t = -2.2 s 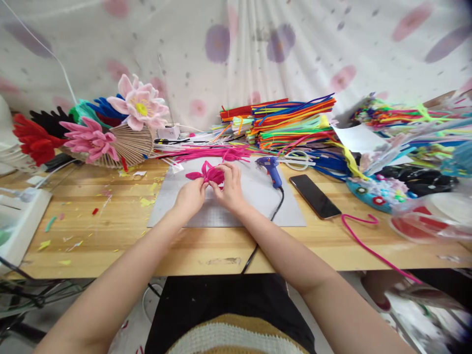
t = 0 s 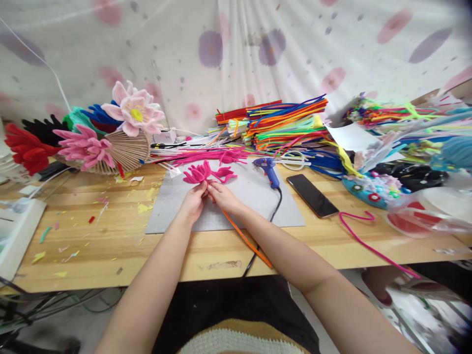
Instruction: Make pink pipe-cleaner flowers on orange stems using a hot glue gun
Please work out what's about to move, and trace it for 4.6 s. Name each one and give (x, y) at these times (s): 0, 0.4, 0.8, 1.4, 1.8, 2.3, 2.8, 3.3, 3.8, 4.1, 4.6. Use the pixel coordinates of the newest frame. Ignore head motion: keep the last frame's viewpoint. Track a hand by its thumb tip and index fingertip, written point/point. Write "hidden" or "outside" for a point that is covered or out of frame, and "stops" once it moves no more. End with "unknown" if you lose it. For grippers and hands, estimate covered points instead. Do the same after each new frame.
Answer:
pink pipe-cleaner flower on orange stem: (200, 175) (201, 174) (201, 174) (201, 175) (202, 176) (199, 176) (189, 164) (165, 133) (175, 171) (176, 173) (198, 160)
left hand: (209, 179)/(213, 184) (204, 176)/(212, 187) (207, 177)/(215, 183) (207, 179)/(213, 186) (207, 180)/(207, 191) (205, 180)/(210, 187) (195, 173)/(198, 174) (155, 144)/(155, 135) (170, 174)/(169, 171) (168, 174)/(164, 175) (195, 171)/(188, 173)
right hand: (203, 185)/(208, 194) (204, 183)/(207, 195) (203, 183)/(208, 191) (203, 185)/(208, 191) (203, 187)/(208, 192) (201, 187)/(206, 195) (209, 181)/(207, 191) (215, 179)/(212, 188) (215, 180)/(213, 188) (215, 182)/(213, 188) (213, 186)/(212, 189)

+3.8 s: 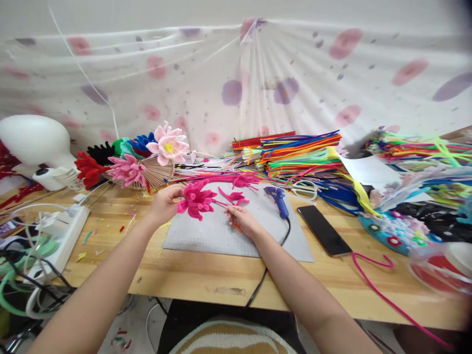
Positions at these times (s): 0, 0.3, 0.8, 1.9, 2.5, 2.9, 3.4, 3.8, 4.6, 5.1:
pink pipe-cleaner flower on orange stem: (195, 200) (196, 201) (215, 189) (229, 185) (214, 183) (209, 183) (202, 168) (214, 186) (207, 209) (208, 206)
left hand: (191, 202)/(191, 199) (189, 201)/(187, 202) (211, 199)/(205, 200) (219, 195)/(220, 198) (212, 192)/(211, 193) (214, 187)/(216, 195) (206, 175)/(207, 181) (209, 202)/(211, 191) (203, 218)/(208, 208) (205, 214)/(204, 210)
right hand: (228, 207)/(225, 213) (227, 208)/(225, 213) (225, 211)/(224, 214) (219, 192)/(219, 196) (215, 193)/(213, 201) (208, 195)/(208, 203) (231, 199)/(231, 202) (236, 200)/(236, 203) stops

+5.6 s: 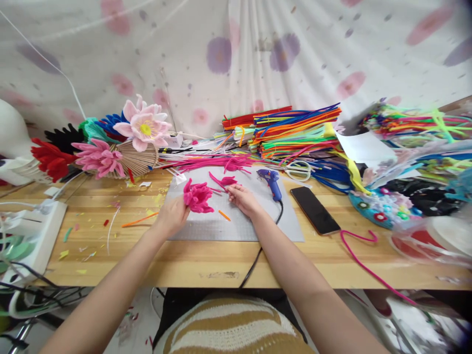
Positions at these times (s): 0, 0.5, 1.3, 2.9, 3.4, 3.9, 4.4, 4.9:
pink pipe-cleaner flower on orange stem: (197, 198) (202, 204) (206, 191) (206, 188) (208, 184) (207, 185) (208, 186) (201, 177)
left hand: (190, 205)/(190, 202) (194, 208)/(198, 203) (201, 198)/(196, 199) (211, 197)/(207, 203) (215, 195)/(210, 200) unknown
right hand: (228, 188)/(228, 191) (228, 188)/(228, 191) (203, 179)/(204, 178) (200, 169)/(202, 172) (199, 186)/(208, 160) (196, 191)/(193, 178) (201, 175)/(203, 169) (222, 163)/(216, 156)

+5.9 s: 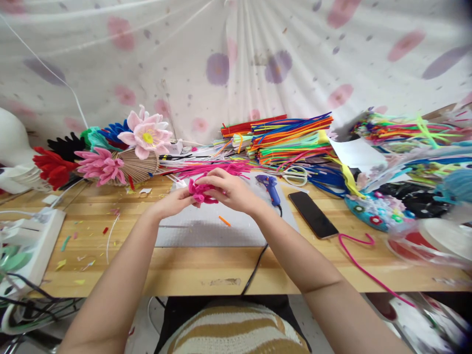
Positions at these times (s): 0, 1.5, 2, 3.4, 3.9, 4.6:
pink pipe-cleaner flower on orange stem: (201, 191) (204, 185) (206, 190) (202, 188) (208, 192) (209, 202)
left hand: (203, 198)/(201, 204) (198, 190)/(199, 194) (204, 197)/(202, 203) (165, 193)/(169, 186) (188, 198)/(190, 190) (208, 210)/(204, 218)
right hand: (207, 191)/(196, 187) (209, 185)/(205, 184) (210, 193)/(203, 189) (211, 189)/(209, 190) (215, 191)/(219, 187) (211, 194)/(214, 195)

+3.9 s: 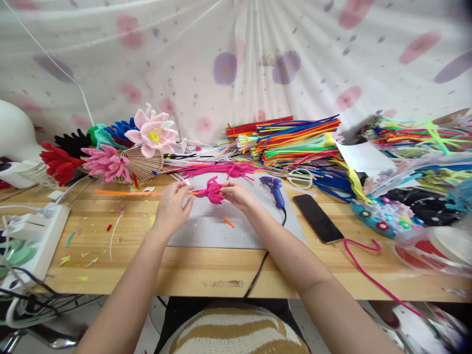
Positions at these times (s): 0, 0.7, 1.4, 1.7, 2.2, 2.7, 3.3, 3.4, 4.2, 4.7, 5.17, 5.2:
pink pipe-cleaner flower on orange stem: (212, 192) (214, 202) (212, 200) (209, 200) (209, 199) (210, 198) (210, 204) (209, 203) (215, 199) stops
left hand: (193, 198)/(194, 189) (213, 210)/(208, 218) (211, 209)/(211, 210) (207, 208)/(210, 204) (205, 205)/(207, 201) (205, 206)/(205, 208) (209, 214)/(211, 219) (209, 213)/(208, 220) (211, 208)/(216, 211) (210, 206)/(218, 209) (215, 207)/(217, 211) (215, 207)/(218, 211)
right hand: (220, 191)/(223, 188) (216, 195)/(218, 196) (216, 194)/(217, 199) (217, 199)/(215, 203) (213, 199)/(213, 199) (214, 193)/(215, 196) (211, 198)/(213, 201) (212, 197)/(214, 201) (213, 191)/(217, 190) (216, 189)/(220, 188) stops

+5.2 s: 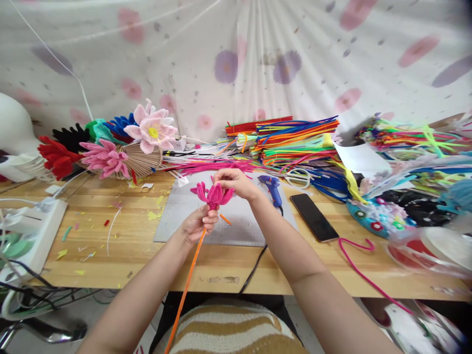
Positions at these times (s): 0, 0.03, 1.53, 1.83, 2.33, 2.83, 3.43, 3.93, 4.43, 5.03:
pink pipe-cleaner flower on orange stem: (214, 195) (214, 195) (201, 175) (195, 171) (189, 177) (194, 175) (195, 178) (195, 178) (197, 177) (199, 177)
blue hot glue gun: (272, 187) (272, 187) (272, 187) (272, 187) (272, 187) (272, 187) (272, 187) (273, 187) (267, 183) (243, 197)
pink pipe-cleaner petal: hidden hidden (231, 186) (229, 185) (228, 186) (225, 198) (199, 194) (202, 195) stops
left hand: (213, 204)/(215, 208) (213, 204)/(215, 208) (201, 186)/(194, 185) (198, 180)/(189, 181) (191, 185)/(189, 182) (205, 192)/(198, 181) (207, 195)/(205, 191) (208, 197)/(207, 193) stops
right hand: (214, 185)/(218, 185) (215, 185)/(218, 185) (238, 191)/(232, 186) (232, 192)/(230, 192) (230, 190)/(229, 189) (225, 193)/(222, 191) (222, 203)/(216, 189) (270, 196)/(279, 192) (259, 188)/(256, 188) (236, 204)/(240, 206)

